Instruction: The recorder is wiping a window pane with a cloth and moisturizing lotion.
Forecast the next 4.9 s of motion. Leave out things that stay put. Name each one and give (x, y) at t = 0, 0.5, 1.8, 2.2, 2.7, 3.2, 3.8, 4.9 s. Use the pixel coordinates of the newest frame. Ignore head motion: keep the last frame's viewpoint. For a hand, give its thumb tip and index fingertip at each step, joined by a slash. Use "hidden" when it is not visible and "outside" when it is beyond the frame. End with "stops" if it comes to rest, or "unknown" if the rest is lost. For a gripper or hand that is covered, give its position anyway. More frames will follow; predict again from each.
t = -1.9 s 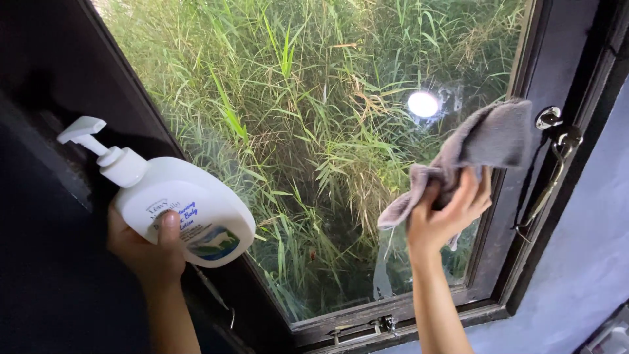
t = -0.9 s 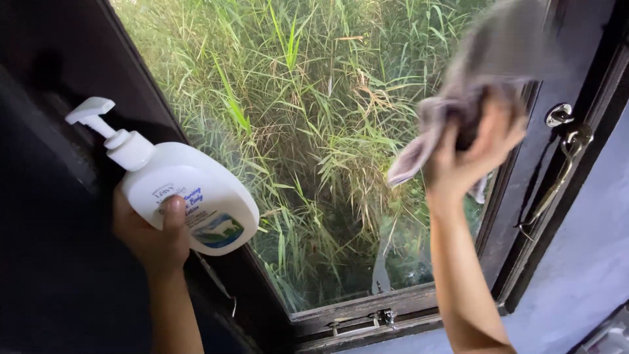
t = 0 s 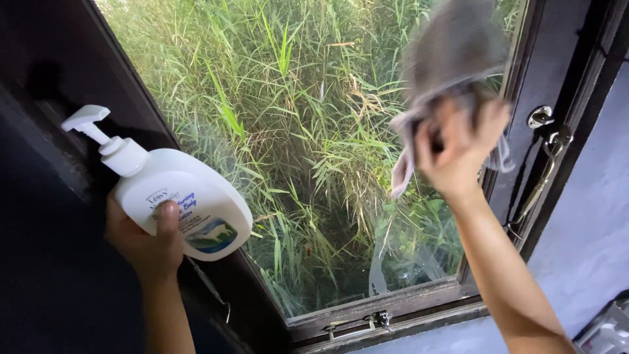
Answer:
white lotion pump bottle: (175, 198) (179, 197) (180, 202) (191, 192) (232, 189) (221, 193) (344, 141) (300, 195)
gray cleaning cloth: (452, 90) (450, 108) (430, 138) (448, 114) (422, 139) (421, 133) (490, 106) (481, 73)
left hand: (172, 203)/(140, 179) (175, 202)/(140, 179) (178, 202)/(147, 180) (189, 196)/(146, 169) (247, 186)/(182, 120) (236, 182)/(187, 113) (355, 163)/(352, 91) (317, 188)/(292, 120)
right hand: (426, 120)/(442, 100) (437, 129)/(452, 123) (403, 171)/(413, 158) (434, 131)/(503, 103) (407, 160)/(405, 128) (405, 156)/(408, 122) (477, 129)/(498, 93) (468, 81)/(544, 44)

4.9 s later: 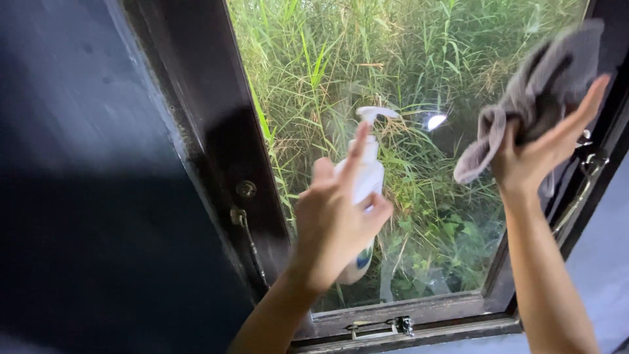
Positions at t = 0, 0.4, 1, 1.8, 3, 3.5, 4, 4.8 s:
white lotion pump bottle: (362, 197) (270, 217) (235, 176) (228, 197) hidden hidden (221, 216) (222, 203)
gray cleaning cloth: (533, 106) (387, 157) (370, 102) (391, 112) (471, 181) (476, 172) (523, 129) (398, 174)
left hand: (374, 193)/(369, 127) (276, 216)/(240, 174) (230, 182)/(194, 132) (222, 208)/(188, 154) unknown
right hand: (518, 112)/(599, 87) (396, 180)/(387, 184) (354, 116)/(346, 93) (375, 137)/(372, 112) (447, 204)/(458, 181) (448, 203)/(470, 175) (490, 151)/(549, 124) (379, 190)/(406, 161)

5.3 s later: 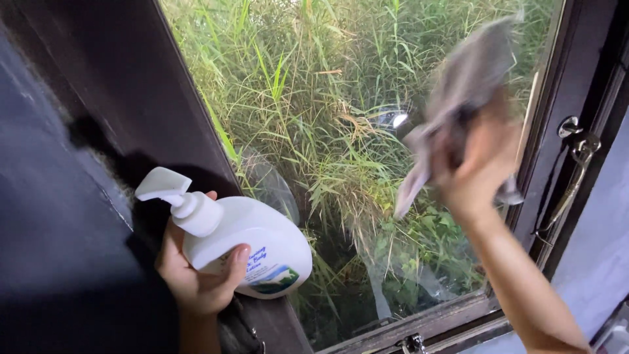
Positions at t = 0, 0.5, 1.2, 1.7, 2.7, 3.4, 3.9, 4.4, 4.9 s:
white lotion pump bottle: (241, 242) (241, 239) (247, 238) (253, 233) (270, 237) (236, 217) (382, 248) (376, 266) (361, 271)
gray cleaning cloth: (464, 113) (451, 87) (394, 121) (456, 144) (523, 180) (487, 237) (472, 230) (480, 201) (485, 198)
left hand: (244, 247)/(201, 201) (244, 243)/(198, 196) (249, 237)/(209, 196) (260, 230)/(224, 191) (269, 232)/(226, 201) (208, 162)/(168, 136) (382, 242)/(330, 224) (381, 258)/(358, 240) (367, 269)/(348, 246)
right hand: (435, 139)/(459, 117) (417, 99)/(439, 74) (374, 141)/(370, 110) (436, 160)/(462, 132) (496, 207)/(509, 189) (481, 246)/(480, 233) (468, 245)/(464, 234) (477, 214)/(480, 199) (484, 213)/(486, 194)

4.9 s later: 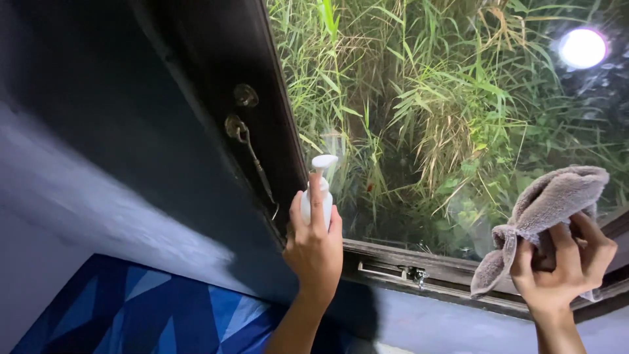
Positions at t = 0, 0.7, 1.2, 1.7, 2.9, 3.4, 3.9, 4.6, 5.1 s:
white lotion pump bottle: (316, 205) (389, 247) (384, 246) (323, 247) (280, 233) (252, 139) (252, 67) (252, 104) (252, 102)
gray cleaning cloth: (543, 224) (571, 261) (577, 264) (423, 221) (362, 184) (607, 72) outside (430, 9) outside
left hand: (330, 208)/(312, 176) (398, 252)/(419, 224) (392, 243)/(413, 217) (333, 239)/(302, 189) (270, 216)/(263, 190) (248, 142)/(217, 80) (250, 47)/outside (248, 93)/(240, 39) (250, 91)/(240, 38)
right hand: (525, 240)/(548, 221) (551, 263)/(585, 249) (557, 267)/(588, 254) (406, 223)/(405, 215) (354, 187)/(354, 170) (559, 82)/(605, 58) outside outside/(417, 7) outside

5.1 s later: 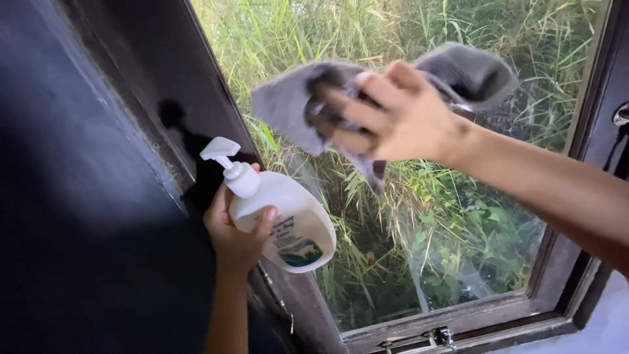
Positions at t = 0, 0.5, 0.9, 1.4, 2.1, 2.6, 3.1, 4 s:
white lotion pump bottle: (277, 216) (268, 220) (271, 220) (270, 224) (279, 221) (288, 221) stops
gray cleaning cloth: (359, 103) (426, 162) (432, 195) (440, 201) (500, 180) (471, 141) (472, 146) (492, 219)
left hand: (274, 208)/(249, 169) (269, 212)/(250, 174) (271, 212)/(251, 173) (270, 217)/(249, 177) (278, 216)/(254, 177) (287, 215)/(264, 177) (293, 217)/(272, 179) (293, 213)/(270, 175)
right hand: (346, 103)/(337, 97) (416, 170)/(412, 158) (446, 186)/(450, 181) (438, 200)/(440, 198) (486, 193)/(500, 187) (485, 144)/(478, 142) (497, 147)/(491, 150) (494, 224)/(504, 207)

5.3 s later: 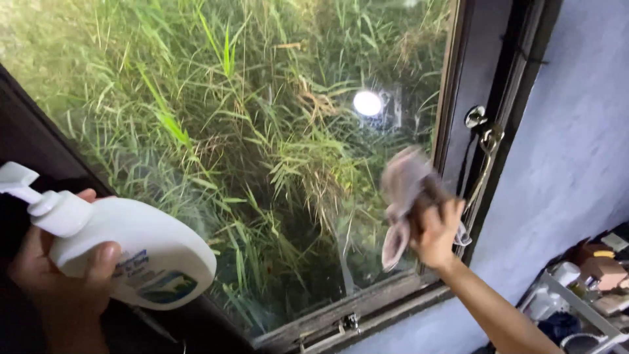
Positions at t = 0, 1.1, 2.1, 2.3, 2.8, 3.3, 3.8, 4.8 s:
white lotion pump bottle: (123, 248) (124, 233) (136, 228) (140, 224) (142, 224) (140, 223) (169, 293) (161, 316)
gray cleaning cloth: (417, 202) (383, 128) (305, 66) (293, 64) (255, 60) (203, 66) (179, 42) (260, 114)
left hand: (115, 240)/(78, 205) (106, 229)/(81, 193) (121, 216)/(95, 180) (125, 212)/(102, 178) (128, 211)/(106, 180) (126, 211)/(104, 177) (159, 291)/(135, 254) (149, 309)/(128, 283)
right hand: (389, 231)/(400, 212) (347, 171)/(366, 144) (288, 72)/(271, 43) unknown

